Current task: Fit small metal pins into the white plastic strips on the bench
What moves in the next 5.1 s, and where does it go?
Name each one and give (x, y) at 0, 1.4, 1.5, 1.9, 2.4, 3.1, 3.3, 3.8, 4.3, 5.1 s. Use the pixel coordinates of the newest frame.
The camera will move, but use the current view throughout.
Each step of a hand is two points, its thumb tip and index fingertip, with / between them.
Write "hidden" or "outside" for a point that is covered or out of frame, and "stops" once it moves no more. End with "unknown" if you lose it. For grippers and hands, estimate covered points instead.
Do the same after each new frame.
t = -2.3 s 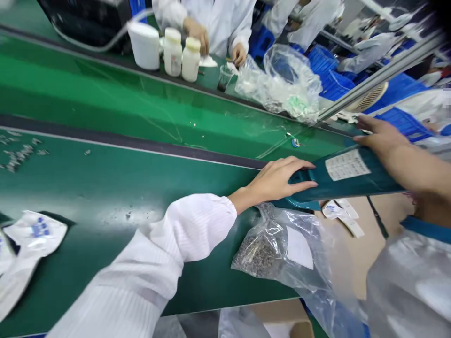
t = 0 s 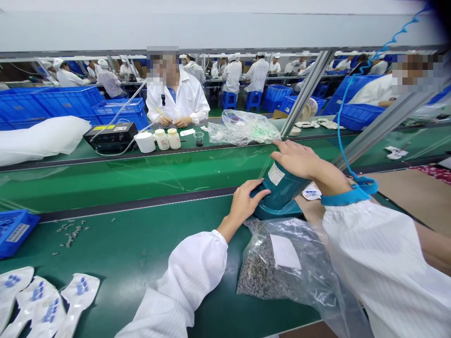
left hand: (271, 191)/(268, 181) (236, 177)/(246, 176) (242, 180)/(249, 179) (249, 186)/(251, 178) (230, 229)/(232, 226) (212, 197)/(215, 190) (249, 187)/(248, 184) (248, 192)/(249, 191) (242, 188)/(247, 191) (222, 218)/(224, 218)

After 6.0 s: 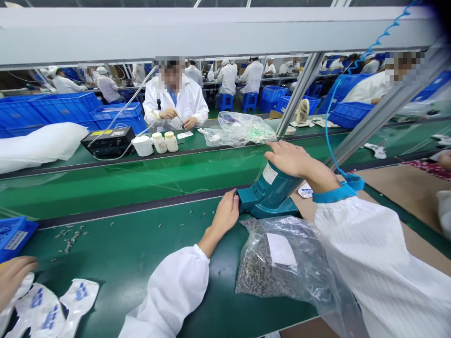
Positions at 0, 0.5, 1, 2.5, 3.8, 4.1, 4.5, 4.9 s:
small metal pins: (185, 219) (185, 219) (185, 219) (185, 219) (172, 227) (174, 223) (196, 217) (190, 215)
left hand: (237, 197)/(239, 190) (229, 210)/(229, 198) (233, 196)/(234, 187) (186, 228)/(185, 211) (196, 233)/(197, 217) (226, 223)/(224, 204) (215, 221)/(219, 207) (200, 220)/(203, 203)

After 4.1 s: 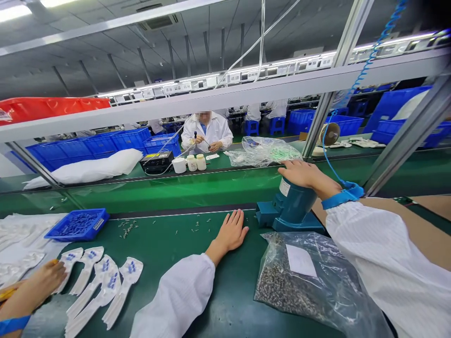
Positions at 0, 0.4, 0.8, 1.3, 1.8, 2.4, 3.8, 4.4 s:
small metal pins: (201, 225) (219, 223) (214, 221) (217, 221) (220, 222) (215, 222) (211, 225) (211, 225)
left hand: (247, 232)/(246, 215) (237, 229)/(241, 218) (223, 226)/(226, 212) (228, 234)/(231, 219) (232, 232)/(235, 220) (231, 235)/(230, 216) (202, 247)/(201, 226) (194, 239)/(199, 224)

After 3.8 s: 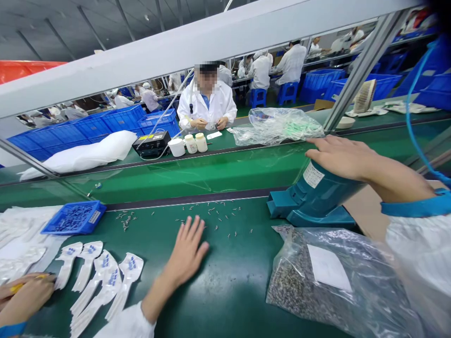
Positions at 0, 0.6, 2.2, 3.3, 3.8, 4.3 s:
left hand: (205, 243)/(204, 220) (197, 232)/(201, 215) (170, 220)/(173, 216) (204, 218)/(212, 207) (183, 282)/(186, 276) (190, 265)/(197, 267)

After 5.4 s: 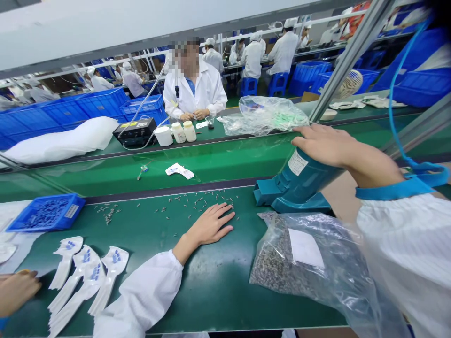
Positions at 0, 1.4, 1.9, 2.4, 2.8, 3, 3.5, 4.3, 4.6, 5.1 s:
left hand: (232, 229)/(236, 215) (236, 204)/(238, 204) (240, 187)/(242, 186) (319, 145)/(319, 150) (230, 189)/(236, 184) (226, 210)/(229, 199) (228, 213)/(230, 207) (215, 206)/(216, 195) (205, 211)/(206, 194) (193, 212)/(195, 194)
right hand: (290, 137)/(293, 128) (289, 137)/(292, 128) (289, 135)/(291, 129) (318, 103)/(299, 111) (285, 137)/(287, 131) stops

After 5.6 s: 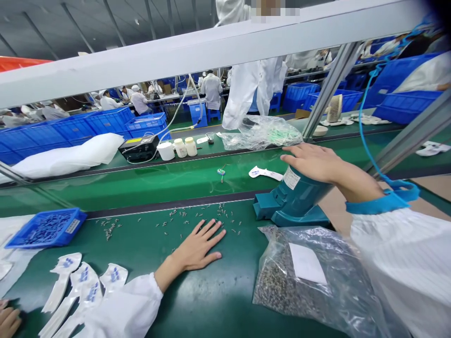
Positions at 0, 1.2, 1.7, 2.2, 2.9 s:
left hand: (221, 257)/(228, 232) (175, 225)/(176, 216) (175, 220)/(176, 215) (185, 226)/(183, 213) (217, 240)/(224, 231)

